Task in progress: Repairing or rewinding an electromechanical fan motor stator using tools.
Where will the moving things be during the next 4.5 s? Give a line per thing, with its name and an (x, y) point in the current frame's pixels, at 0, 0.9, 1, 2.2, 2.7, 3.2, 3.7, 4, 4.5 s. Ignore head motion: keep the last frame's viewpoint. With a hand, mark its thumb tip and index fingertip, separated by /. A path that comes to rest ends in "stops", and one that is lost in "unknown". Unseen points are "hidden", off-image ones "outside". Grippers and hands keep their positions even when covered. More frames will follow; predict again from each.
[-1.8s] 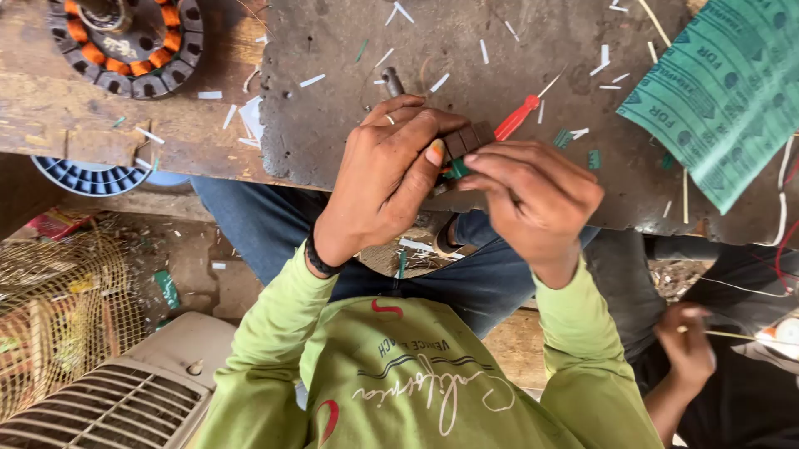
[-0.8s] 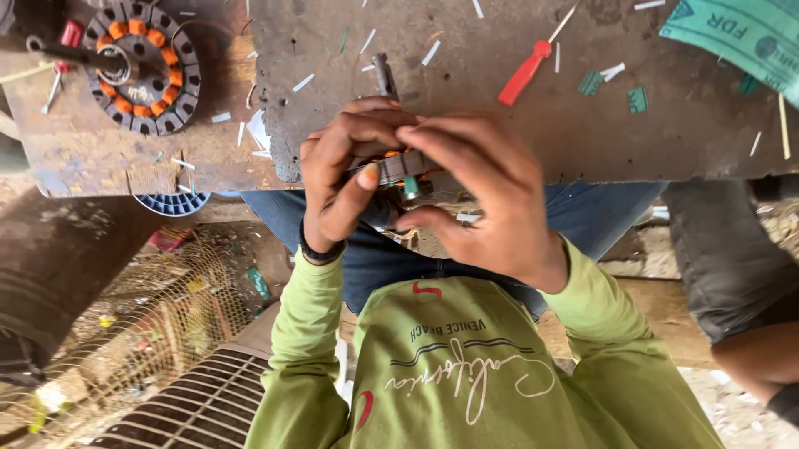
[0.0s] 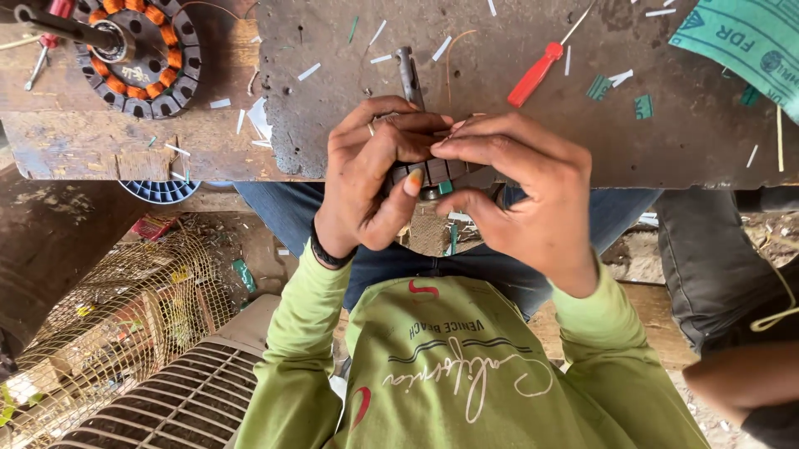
motor stator with copper coils and shaft: (431, 172) (431, 192) (438, 190) (434, 197) (435, 195) (420, 189) (424, 193) (405, 142) (397, 118)
left hand: (419, 174)/(428, 152) (432, 198)/(423, 167) (438, 202)/(425, 174) (442, 227)/(409, 210) (446, 230)/(409, 220) (433, 218)/(397, 204) (433, 221)/(400, 203) (397, 141)/(397, 118) (374, 90)/(377, 75)
right hand: (434, 197)/(443, 148) (456, 195)/(452, 166) (463, 185)/(460, 169) (490, 184)/(470, 190) (493, 192)/(468, 193) (445, 187)/(455, 177) (475, 197)/(461, 178) (421, 133)/(450, 99) (417, 106)/(415, 96)

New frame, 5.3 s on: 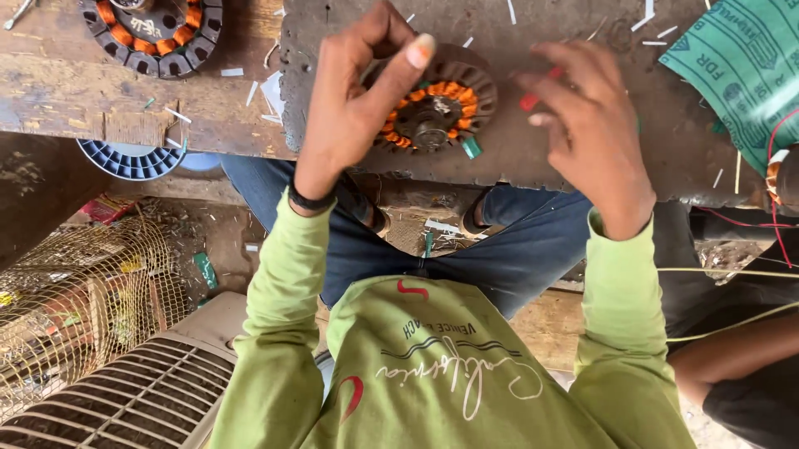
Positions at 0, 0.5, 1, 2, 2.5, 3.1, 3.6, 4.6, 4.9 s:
motor stator with copper coils and shaft: (427, 102) (426, 104) (466, 114) (471, 116) (467, 114) (466, 116) (465, 119) (458, 117) (450, 160)
red-handled screwdriver: (554, 75) (660, 98) (620, 80) (582, 48) (569, 38) (565, 37) (529, 66) (588, 65) (589, 133)
left hand: (425, 49)/(401, 68) (427, 57)/(434, 52) (469, 76)/(488, 63) (464, 82)/(476, 55) (465, 83)/(474, 59) (469, 83)/(478, 58) (463, 82)/(472, 54) (444, 92)/(451, 72) (452, 179)/(459, 143)
right hand: (546, 117)/(524, 86) (636, 89)/(644, 78) (661, 71)/(676, 53) (613, 38)/outside (589, 14)/outside (586, 17)/(579, 22) (577, 37)/(571, 56) (604, 99)/(598, 72) (641, 119)/(643, 99)

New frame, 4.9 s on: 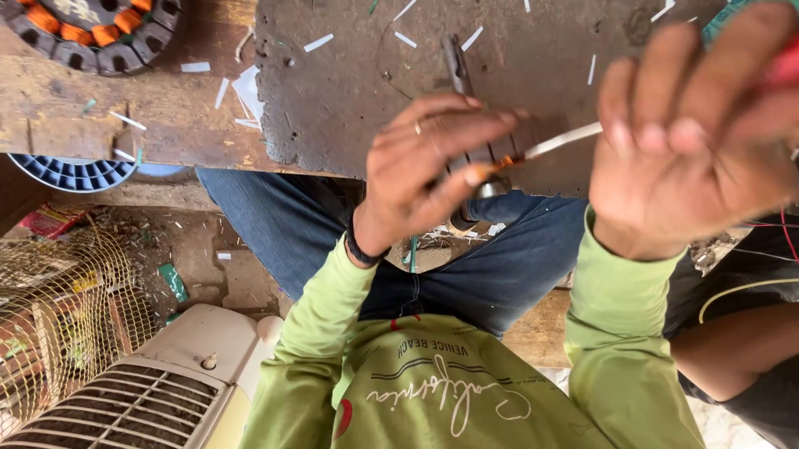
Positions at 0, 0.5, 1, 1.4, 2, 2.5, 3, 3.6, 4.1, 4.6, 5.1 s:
motor stator with copper coils and shaft: (484, 147) (506, 157) (514, 157) (519, 161) (514, 160) (518, 140) (526, 154) (489, 133) (494, 127) (462, 97) (450, 85)
red-handled screwdriver: (649, 112) (617, 187) (687, 197) (692, 188) (690, 159) (661, 229) (657, 126) (476, 251) (767, 216) (566, 61) (531, 46)
left hand: (488, 171)/(496, 127) (496, 178)/(505, 136) (494, 181)/(507, 139) (501, 181)/(514, 144) (505, 184)/(515, 139) (520, 161)/(523, 115) (518, 180)/(538, 131) (522, 177)/(490, 69) (493, 122)/(496, 88) (451, 65)/(464, 50) (453, 61)/(462, 38)
right hand: (733, 93)/(742, 68) (770, 260)/(735, 262) (791, 247)/(727, 245) (777, 219)/(746, 235) outside/(764, 187) (741, 320)/(656, 278) (671, 128)/(652, 77) (457, 220)/(493, 182) outside/(753, 200) (796, 27)/(699, 65) outside/(670, 15)

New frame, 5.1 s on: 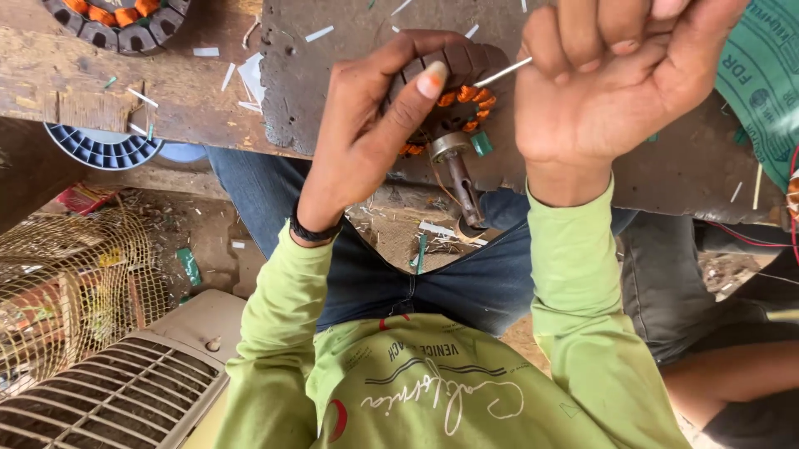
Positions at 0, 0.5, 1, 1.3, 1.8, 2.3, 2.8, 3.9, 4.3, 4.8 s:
motor stator with copper coils and shaft: (439, 94) (440, 84) (423, 83) (426, 80) (425, 96) (438, 95) (439, 86) (439, 103) (446, 118) (451, 121)
red-handled screwdriver: (524, 62) (502, 72) (554, 62) (591, 55) (664, 41) (623, 46) (590, 36) (592, 115) (593, 140) (549, 145)
left hand: (441, 71)/(454, 50) (452, 66)/(456, 44) (441, 71)/(438, 35) (437, 77)/(438, 38) (433, 78)/(449, 52) (452, 79)/(460, 53) (456, 66)/(463, 45) (466, 101)/(466, 74) (466, 134)/(467, 97) (469, 135)/(468, 102)
right hand: outside/(655, 40) outside (593, 23)/(564, 67) (502, 77)/(515, 130) outside/(715, 31) outside/(654, 67) outside/(613, 53) (727, 84)/(610, 154) outside/(742, 161) outside/(699, 196)

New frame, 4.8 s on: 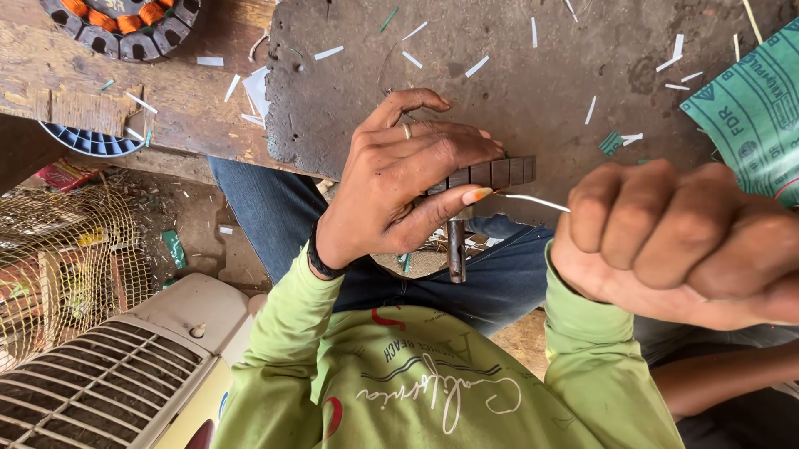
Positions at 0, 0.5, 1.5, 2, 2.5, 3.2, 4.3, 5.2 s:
motor stator with copper coils and shaft: (464, 176) (472, 179) (470, 181) (472, 170) (468, 153) (457, 166) (441, 182) (439, 159)
red-handled screwdriver: (562, 208) (656, 261) (648, 264) (673, 230) (520, 184) (579, 204) (546, 200) hidden
left hand: (482, 194)/(483, 157) (494, 206)/(498, 163) (493, 203)/(497, 163) (492, 189)/(492, 150) (480, 160)/(487, 126) (453, 182)/(459, 140) (438, 209)/(440, 168) (435, 174)/(438, 134)
right hand: outside/(706, 288) (791, 303)/(631, 280) outside/(684, 314) outside/(650, 247) outside/(637, 255) outside/(715, 265) (786, 235)/(673, 250) (759, 241)/(646, 239)

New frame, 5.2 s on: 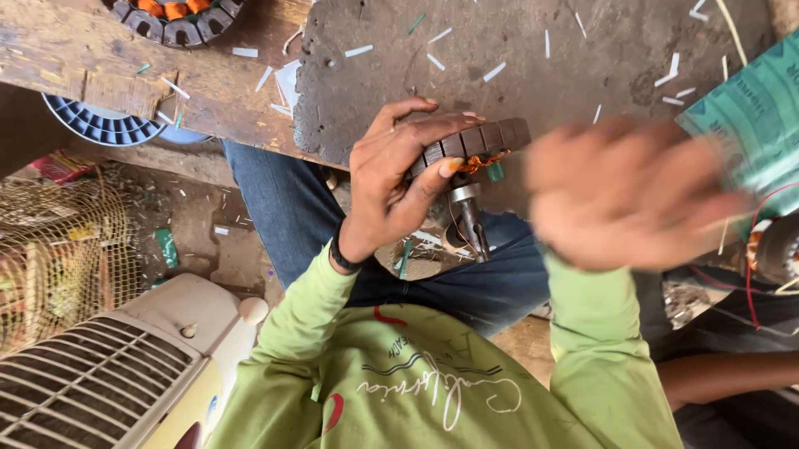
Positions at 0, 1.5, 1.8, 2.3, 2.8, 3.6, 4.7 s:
motor stator with copper coils and shaft: (459, 150) (488, 144) (544, 148) (559, 144) (546, 159) (560, 169) (560, 169)
small green insulation paper piece: (641, 176) (641, 176) (641, 176) (589, 224) (583, 190) (567, 108) (575, 119)
left hand: (456, 163)/(458, 127) (469, 139)/(466, 100) (536, 135)/(528, 90) (572, 106)/(527, 119) (599, 126)/(553, 122) (587, 119)/(584, 112) (588, 128)/(598, 123)
right hand: (744, 217)/(647, 220) (652, 178)/(670, 165) (645, 209)/(670, 186) (600, 232)/(606, 233) (622, 218)/(625, 215) (592, 123)/(606, 106) (585, 132)/(613, 117)

